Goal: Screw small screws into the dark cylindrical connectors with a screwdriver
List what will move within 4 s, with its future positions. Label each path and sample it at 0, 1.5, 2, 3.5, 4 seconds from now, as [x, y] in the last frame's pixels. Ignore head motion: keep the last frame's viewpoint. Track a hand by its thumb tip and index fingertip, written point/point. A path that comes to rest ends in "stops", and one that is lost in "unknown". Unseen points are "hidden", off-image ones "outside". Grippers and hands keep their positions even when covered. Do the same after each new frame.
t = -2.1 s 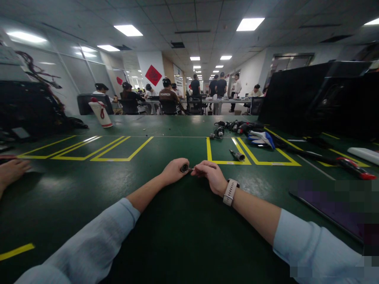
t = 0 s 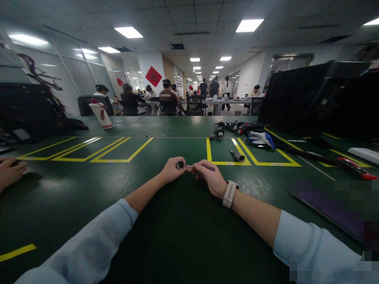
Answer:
small purple-handled screwdriver: [200, 166] [199, 168] [197, 168] [205, 164] [207, 161]
left hand: [191, 168]/[184, 168] [189, 169]/[184, 168] [187, 168]/[184, 168] [196, 190]/[190, 187] [198, 194]/[194, 185]
right hand: [195, 165]/[195, 168] [192, 166]/[191, 170] [191, 167]/[191, 171] [210, 157]/[209, 162] [208, 157]/[207, 157]

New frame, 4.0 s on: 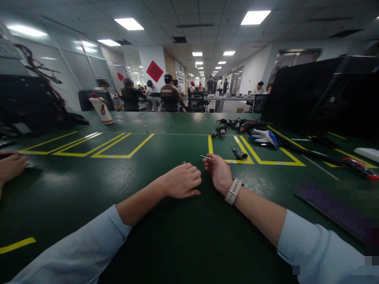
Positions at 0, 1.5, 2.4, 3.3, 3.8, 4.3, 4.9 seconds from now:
dark cylindrical connector: hidden [177, 165] [180, 166] [177, 159] [183, 164] stops
small purple-handled screwdriver: [210, 159] [201, 150] [213, 166] [211, 169] [210, 166] [204, 168] [199, 172]
left hand: [199, 193]/[196, 184] [177, 154]/[180, 167] [183, 161]/[181, 169] [177, 154]/[179, 161] [184, 159]/[186, 159] [184, 166]/[187, 158] [185, 165]/[186, 159]
right hand: [211, 155]/[209, 155] [201, 146]/[200, 148] [202, 160]/[205, 174] [200, 161]/[203, 175] [201, 161]/[201, 168] [197, 164]/[191, 165] [192, 171]/[184, 167]

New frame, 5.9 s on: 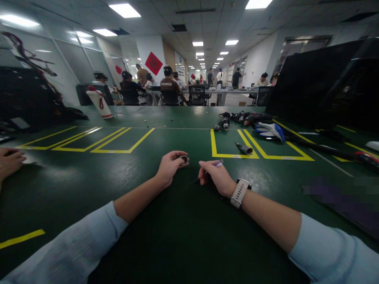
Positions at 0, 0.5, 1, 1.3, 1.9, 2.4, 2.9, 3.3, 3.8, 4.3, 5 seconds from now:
small purple-handled screwdriver: [208, 172] [210, 172] [207, 166] [205, 168] [203, 169] [201, 171] [200, 171] [206, 165] [226, 170] [222, 171] [214, 164]
right hand: [199, 162]/[200, 177] [201, 159]/[202, 175] [198, 164]/[197, 166] [197, 166]/[195, 167] [196, 168]/[193, 170] [195, 171]/[192, 172] [195, 171]/[191, 172] [197, 163]/[196, 166] [215, 181]/[227, 186] [210, 177]/[221, 182] [206, 159]/[207, 167]

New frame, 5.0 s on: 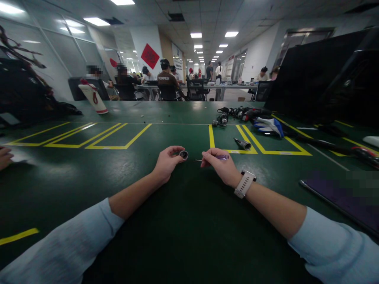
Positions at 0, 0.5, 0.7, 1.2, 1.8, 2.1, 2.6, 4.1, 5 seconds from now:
small purple-handled screwdriver: [211, 159] [211, 156] [208, 153] [202, 159] [197, 163] [197, 164] [201, 161] [200, 157] [201, 156]
left hand: [187, 159]/[184, 150] [187, 159]/[185, 150] [186, 159]/[184, 150] [185, 158]/[184, 150] [183, 156]/[186, 151] [183, 155]/[187, 150] [179, 151]/[182, 147] [189, 158]/[186, 157] [191, 161]/[186, 158]
right hand: [203, 153]/[203, 162] [203, 151]/[204, 158] [202, 152]/[204, 158] [193, 156]/[194, 163] [189, 163]/[187, 165] [188, 164]/[186, 166] [192, 159]/[191, 163] [194, 157]/[191, 161] [202, 151]/[199, 155]

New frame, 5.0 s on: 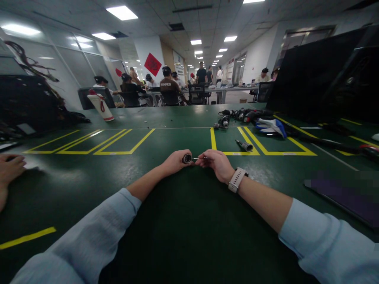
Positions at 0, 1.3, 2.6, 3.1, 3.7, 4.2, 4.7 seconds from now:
left hand: [193, 164]/[189, 161] [186, 161]/[188, 162] stops

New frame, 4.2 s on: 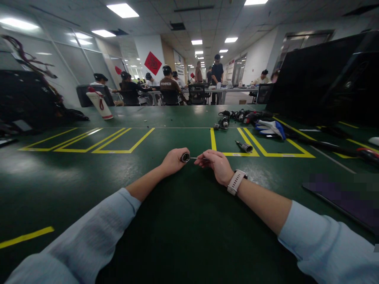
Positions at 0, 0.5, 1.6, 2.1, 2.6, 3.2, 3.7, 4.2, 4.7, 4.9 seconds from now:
right hand: [203, 153]/[200, 159] [203, 153]/[198, 158] [201, 153]/[197, 156] [202, 153]/[198, 156] [201, 154]/[197, 158] [201, 154]/[197, 156] [202, 155]/[197, 159] [197, 157]/[194, 162] [193, 160]/[189, 162] [192, 163]/[188, 163]

